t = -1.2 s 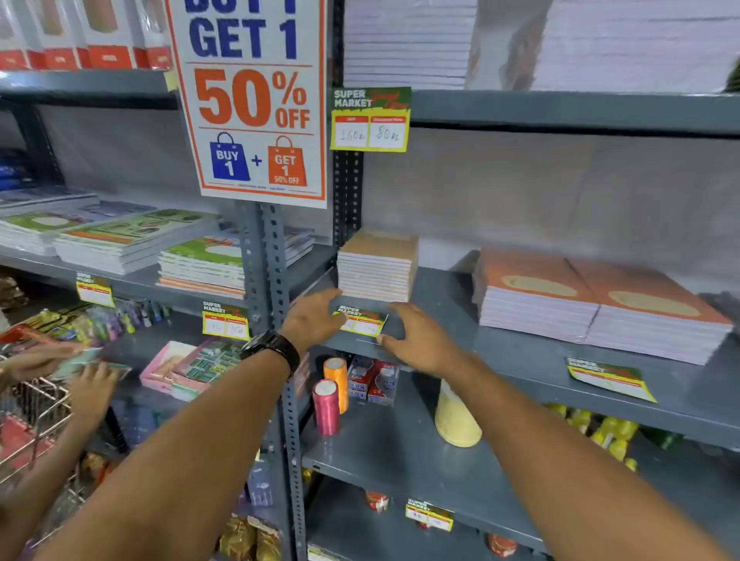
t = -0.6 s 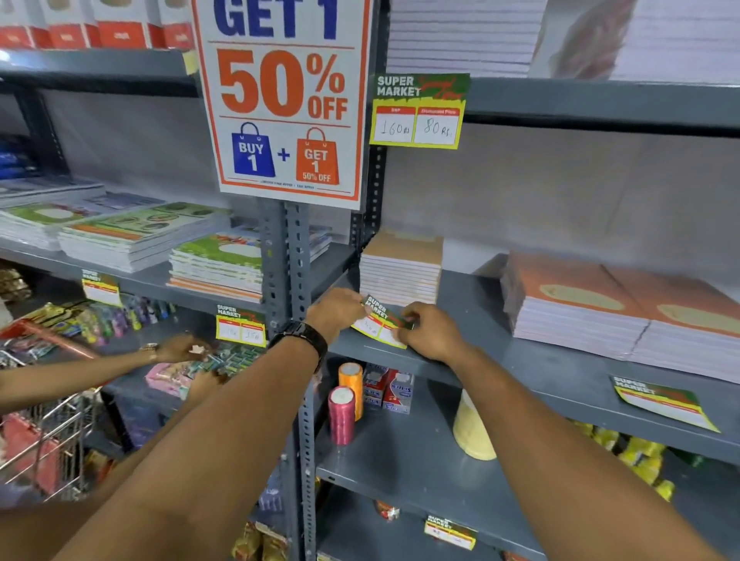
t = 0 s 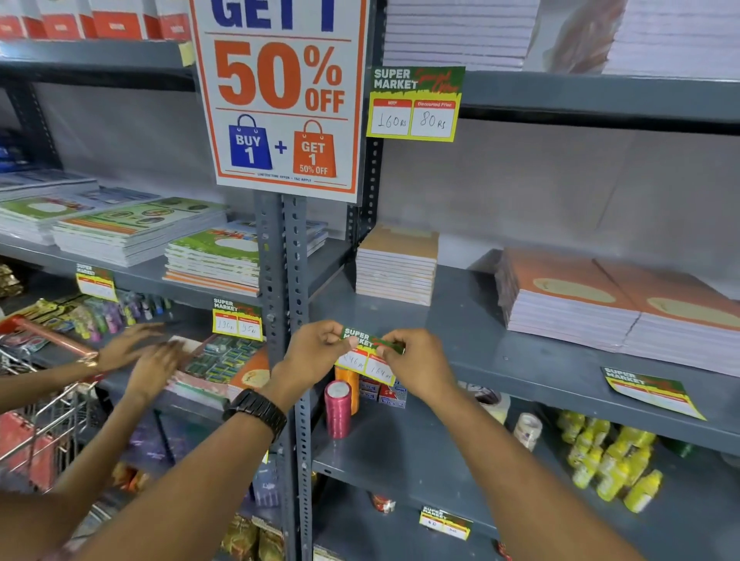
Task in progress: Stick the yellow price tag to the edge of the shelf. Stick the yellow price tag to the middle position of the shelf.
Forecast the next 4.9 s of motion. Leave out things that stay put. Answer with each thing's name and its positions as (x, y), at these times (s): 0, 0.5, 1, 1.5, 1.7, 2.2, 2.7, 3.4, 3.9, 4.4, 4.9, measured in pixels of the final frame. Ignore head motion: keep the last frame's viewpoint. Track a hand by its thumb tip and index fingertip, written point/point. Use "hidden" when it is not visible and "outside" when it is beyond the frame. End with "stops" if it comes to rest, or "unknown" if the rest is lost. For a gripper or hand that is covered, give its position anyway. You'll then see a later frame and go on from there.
yellow and green price tag: (368, 356) (362, 360) (362, 360) (369, 360) (392, 366) stops
yellow and green price tag: (652, 391) (652, 391) (652, 391) (652, 391) (652, 391) (652, 391) (670, 397) (690, 443) (675, 438) (669, 438) (653, 432)
left hand: (358, 342)/(349, 347) (357, 345)/(342, 351) (355, 339)/(335, 344) (356, 343)/(350, 322) (405, 340)/(405, 314) (614, 372)/(581, 339) (632, 376)/(639, 365) (663, 417)/(670, 413) (651, 414)/(655, 408) (654, 413)/(652, 403) (637, 417)/(631, 400)
right hand: (382, 348)/(377, 346) (379, 349)/(383, 346) (377, 349)/(385, 339) (375, 347)/(385, 330) (417, 348)/(427, 323) (651, 366)/(662, 354) (668, 388)/(666, 383) (689, 440)/(685, 432) (689, 439)/(679, 430) (693, 430)/(692, 427) (655, 428)/(671, 413)

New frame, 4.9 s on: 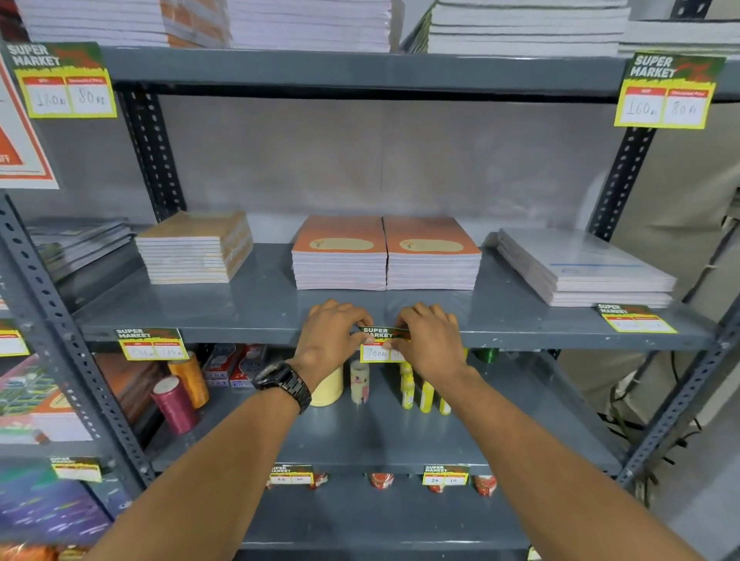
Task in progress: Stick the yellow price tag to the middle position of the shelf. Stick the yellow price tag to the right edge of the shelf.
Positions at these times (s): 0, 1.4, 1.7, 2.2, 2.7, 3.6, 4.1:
yellow and green price tag: (635, 318) (635, 318) (632, 320) (638, 344) (651, 337) (642, 352) (630, 352)
left hand: (372, 336)/(370, 324) (605, 316)/(590, 312) (625, 310)/(601, 300) (628, 314)/(613, 314) (644, 318)/(640, 314) (636, 339)/(631, 337) (626, 335)/(625, 328)
right hand: (387, 341)/(399, 327) (681, 319)/(666, 311) (649, 315)/(656, 310) (639, 315)/(627, 311) (659, 313)/(662, 306) (660, 344)/(656, 340) (648, 372)/(642, 343)

